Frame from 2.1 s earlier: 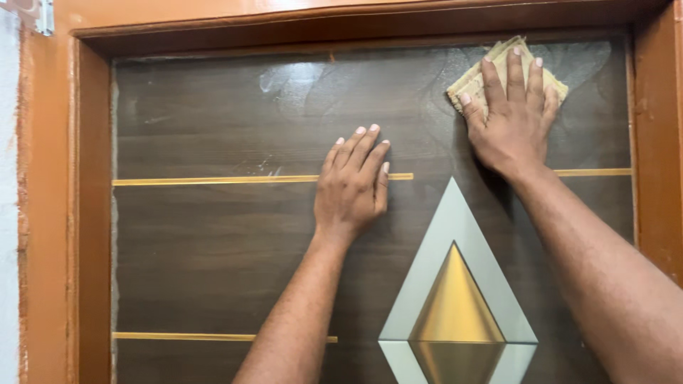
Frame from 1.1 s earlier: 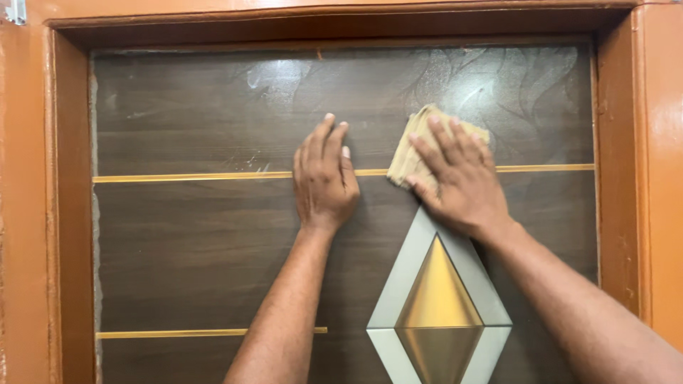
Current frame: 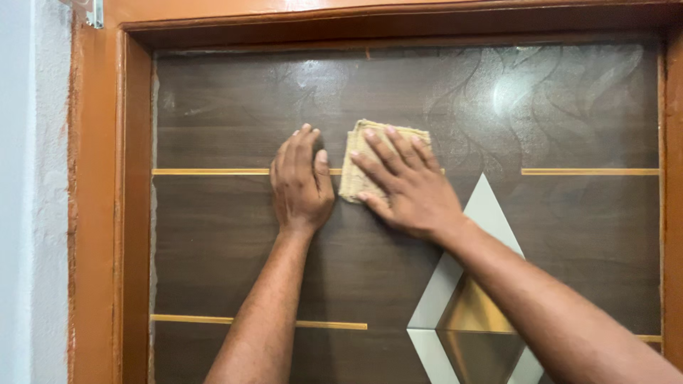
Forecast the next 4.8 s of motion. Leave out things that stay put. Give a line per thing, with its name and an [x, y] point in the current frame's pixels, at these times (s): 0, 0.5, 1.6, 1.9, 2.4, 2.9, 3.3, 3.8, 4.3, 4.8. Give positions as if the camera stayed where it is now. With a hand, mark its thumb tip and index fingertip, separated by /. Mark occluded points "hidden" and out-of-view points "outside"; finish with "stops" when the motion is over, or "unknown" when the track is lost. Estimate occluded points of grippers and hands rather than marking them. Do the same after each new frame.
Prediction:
folded beige cleaning cloth: [386, 162] [378, 87] [393, 149] [386, 148] [248, 124] [211, 90] [340, 101] [317, 141] [187, 139] [188, 90]
left hand: [319, 153]/[313, 130] [278, 152]/[276, 131] [359, 167]/[349, 136] [403, 161]/[390, 122] [253, 120]/[225, 97] [226, 81]/[203, 51] [365, 107]/[355, 69] [340, 151]/[322, 112] [205, 134]/[175, 105] [207, 82]/[174, 54]
right hand: [361, 197]/[355, 152] [343, 111]/[352, 69] [377, 163]/[374, 122] [416, 154]/[402, 116] [395, 161]/[397, 139] stops

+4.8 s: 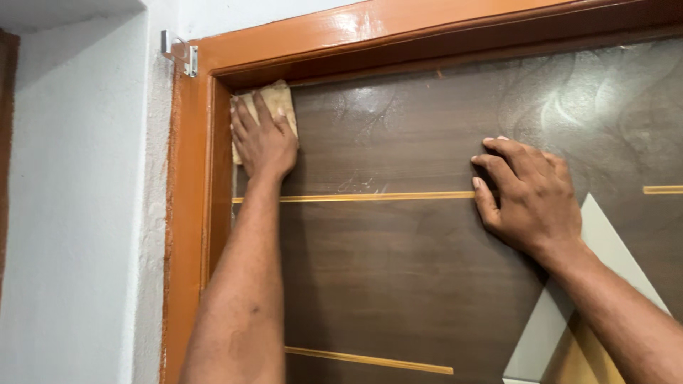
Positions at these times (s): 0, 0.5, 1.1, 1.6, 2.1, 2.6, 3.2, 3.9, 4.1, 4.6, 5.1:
folded beige cleaning cloth: [264, 123] [312, 118] [450, 150] [403, 188] [294, 162] [262, 127] [312, 121] [393, 168] [374, 172] [337, 138] [460, 126]
left hand: [280, 114]/[252, 91] [332, 107]/[307, 82] [480, 157]/[470, 116] [426, 190]/[402, 154] [311, 157]/[287, 131] [276, 124]/[258, 97] [335, 115]/[316, 86] [419, 176]/[399, 137] [394, 172]/[371, 139] [356, 126]/[331, 102] [490, 127]/[477, 88]
right hand: [480, 183]/[480, 162] [485, 186]/[485, 165] [510, 222]/[501, 185] [530, 228]/[524, 189] [528, 224]/[523, 187] [526, 223]/[526, 187] [527, 224]/[525, 188] [535, 223]/[532, 191] [535, 224]/[532, 192] [539, 222]/[536, 190] [542, 222]/[540, 189]

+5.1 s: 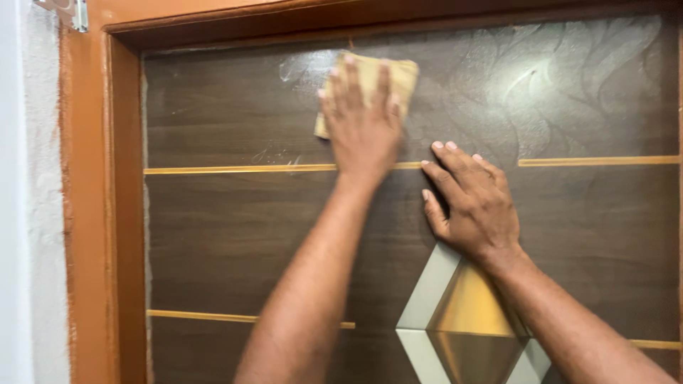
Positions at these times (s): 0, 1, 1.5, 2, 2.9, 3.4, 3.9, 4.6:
folded beige cleaning cloth: [367, 98] [217, 138] [305, 158] [350, 176] [280, 189] [318, 222] [304, 135] [311, 162]
left hand: [394, 100]/[382, 60] [233, 133]/[207, 106] [329, 154]/[310, 119] [380, 182]/[355, 142] [310, 198]/[290, 158] [274, 225]/[280, 194] [237, 210]/[229, 177] [238, 212]/[233, 181]
right hand: [428, 192]/[427, 162] [429, 191]/[431, 172] [429, 193]/[432, 176] [429, 194]/[431, 184] [360, 189]/[365, 178] [282, 241]/[289, 196] [263, 148]/[279, 96] [272, 186]/[280, 135]

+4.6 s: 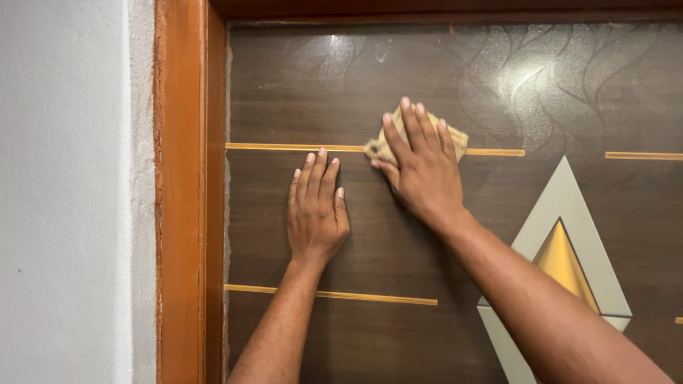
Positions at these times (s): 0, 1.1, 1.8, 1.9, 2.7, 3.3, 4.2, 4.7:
folded beige cleaning cloth: [416, 143] [363, 95] [407, 141] [432, 128] [555, 154] [514, 188] [650, 216] [558, 220]
left hand: [338, 189]/[335, 159] [338, 191]/[332, 158] [343, 189]/[330, 160] [343, 189]/[331, 162] [349, 191]/[334, 165] [469, 183]/[467, 156] [491, 189]/[484, 153] [491, 188]/[486, 152]
right hand: [372, 165]/[386, 116] [319, 109]/[328, 65] [373, 169]/[383, 115] [390, 152]/[406, 97] [503, 162]/[543, 116] [470, 212]/[482, 162] [601, 223]/[637, 183] [514, 238]/[530, 189]

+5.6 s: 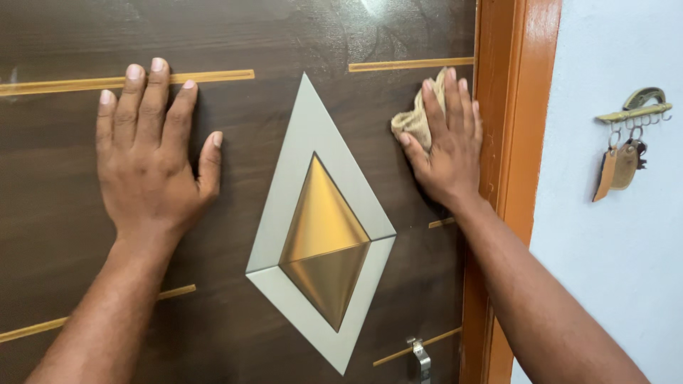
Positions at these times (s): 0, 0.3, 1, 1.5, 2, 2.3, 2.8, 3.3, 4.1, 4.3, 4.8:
folded beige cleaning cloth: [433, 117] [429, 183] [339, 80] [305, 160] [394, 196] [431, 192] [425, 136] [304, 123] [326, 127] [288, 85] [238, 143]
left hand: [214, 135]/[188, 88] [249, 166]/[228, 114] [246, 167]/[229, 117] [242, 165]/[229, 116] [239, 166]/[227, 121] [238, 166]/[226, 120] [238, 166]/[225, 118] [221, 164]/[223, 119] [214, 166]/[213, 123] [220, 164]/[203, 116] [198, 161]/[163, 107]
right hand: [403, 136]/[427, 84] [395, 195]/[422, 151] [290, 107]/[305, 38] [253, 194]/[261, 129] [359, 224]/[366, 173] [416, 202]/[436, 150] [401, 129]/[429, 83] [258, 134]/[265, 68] [288, 138]/[288, 74] [241, 87]/[244, 16] [203, 162]/[190, 92]

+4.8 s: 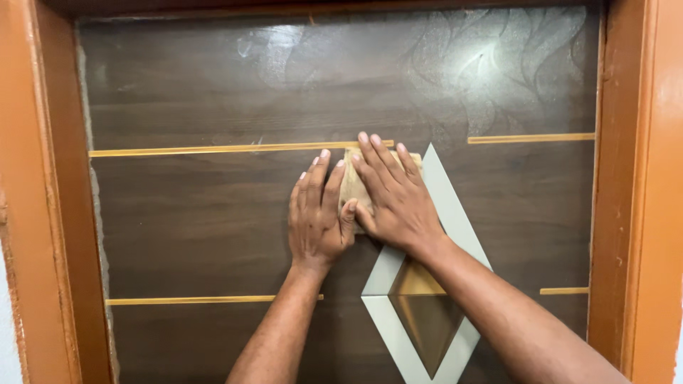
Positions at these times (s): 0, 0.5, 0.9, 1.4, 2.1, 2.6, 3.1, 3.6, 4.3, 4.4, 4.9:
folded beige cleaning cloth: [380, 191] [442, 116] [416, 69] [495, 53] [546, 60] [538, 115] [556, 52] [557, 42] [554, 166] [554, 186] [552, 259]
left hand: [356, 201]/[341, 163] [375, 146]/[361, 104] [367, 121]/[357, 81] [365, 123]/[357, 83] [367, 123]/[358, 84] [356, 124]/[356, 88] [472, 121]/[472, 88] [472, 125]/[472, 92] [468, 182]/[461, 138] [469, 195]/[460, 150] [502, 252]/[488, 210]
right hand: [353, 202]/[356, 155] [415, 120]/[439, 69] [385, 69]/[406, 35] [468, 52]/outside [522, 59]/[551, 12] [512, 121]/[540, 89] [532, 61]/[555, 14] [532, 54]/[548, 8] [530, 179]/[544, 138] [529, 198]/[544, 158] [526, 272]/[543, 232]

